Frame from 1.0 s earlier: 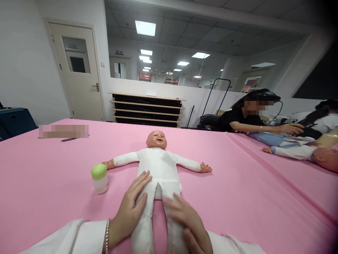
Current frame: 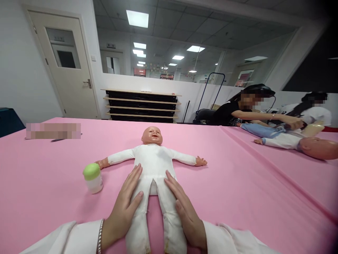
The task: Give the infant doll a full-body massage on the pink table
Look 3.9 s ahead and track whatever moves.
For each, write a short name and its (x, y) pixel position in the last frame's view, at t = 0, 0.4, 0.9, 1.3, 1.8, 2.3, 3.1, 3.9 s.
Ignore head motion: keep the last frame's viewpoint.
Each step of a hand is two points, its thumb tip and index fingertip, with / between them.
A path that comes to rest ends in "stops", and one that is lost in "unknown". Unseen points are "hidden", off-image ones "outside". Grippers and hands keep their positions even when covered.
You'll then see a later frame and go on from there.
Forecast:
left hand: (143, 191)/(144, 170) (143, 200)/(155, 195) (140, 199)/(151, 194) (147, 196)/(156, 188) (137, 199)/(147, 204) (146, 194)/(155, 196) (144, 194)/(149, 176) (144, 209)/(151, 217)
right hand: (173, 202)/(163, 181) (171, 238)/(156, 238) (179, 219)/(166, 195) (170, 210)/(154, 206) (183, 203)/(166, 193) (169, 211)/(152, 207) (173, 203)/(166, 179) outside/(160, 252)

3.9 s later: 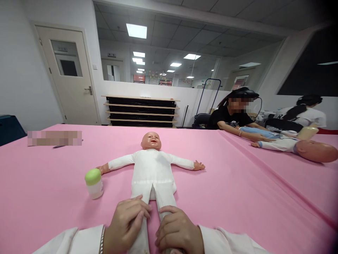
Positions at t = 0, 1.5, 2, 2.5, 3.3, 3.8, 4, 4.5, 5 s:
left hand: (143, 212)/(150, 220) (128, 167)/(131, 165) unknown
right hand: outside (178, 163)/(170, 164) (181, 148)/(190, 146) (168, 145)/(170, 137) (167, 147)/(166, 142) (167, 147)/(166, 142) (167, 148)/(167, 142) (168, 147)/(168, 140) (168, 150)/(180, 140)

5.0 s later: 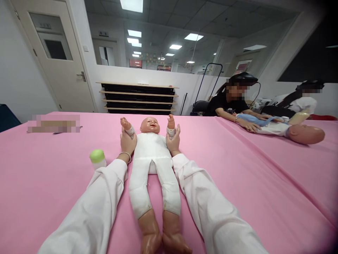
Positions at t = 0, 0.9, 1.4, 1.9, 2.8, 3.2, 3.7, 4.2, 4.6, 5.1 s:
left hand: (134, 134)/(124, 125) (133, 147)/(127, 135) (131, 159)/(135, 153) (133, 151)/(125, 136) (136, 133)/(127, 122) (136, 135)/(131, 124) (135, 137)/(134, 132) (135, 136)/(126, 123) (135, 137)/(122, 125) (133, 151)/(135, 146)

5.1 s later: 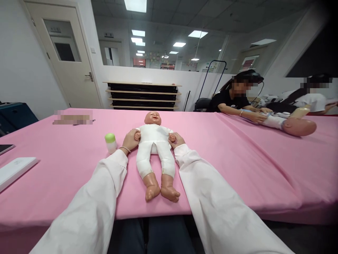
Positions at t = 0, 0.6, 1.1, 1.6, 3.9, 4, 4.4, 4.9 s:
left hand: (140, 137)/(141, 133) (139, 138)/(136, 126) (140, 123)/(131, 117) (141, 125)/(140, 122) (140, 139)/(140, 132) (141, 136)/(140, 130) (144, 125)/(141, 117) (142, 124)/(141, 119)
right hand: (168, 140)/(168, 136) (169, 134)/(173, 128) (167, 122)/(175, 117) (168, 126)/(168, 121) unknown

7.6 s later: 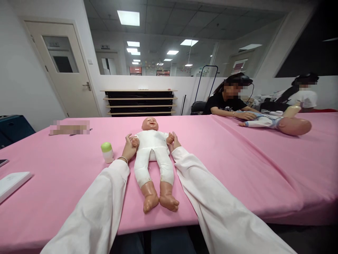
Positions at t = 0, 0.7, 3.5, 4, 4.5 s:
left hand: (137, 144)/(132, 133) (140, 129)/(135, 124) (136, 142)/(136, 134) (139, 130)/(133, 124) (140, 129)/(138, 129)

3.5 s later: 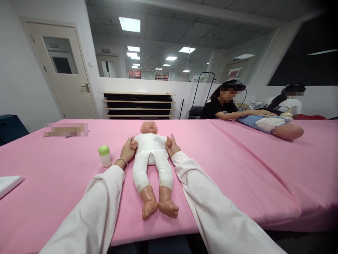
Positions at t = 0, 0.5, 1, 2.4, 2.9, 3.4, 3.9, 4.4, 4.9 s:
left hand: (134, 145)/(135, 137) (138, 133)/(132, 127) (139, 132)/(137, 132) (128, 137)/(119, 131) unknown
right hand: (167, 140)/(169, 138) (165, 133)/(168, 126) (164, 131)/(163, 130) unknown

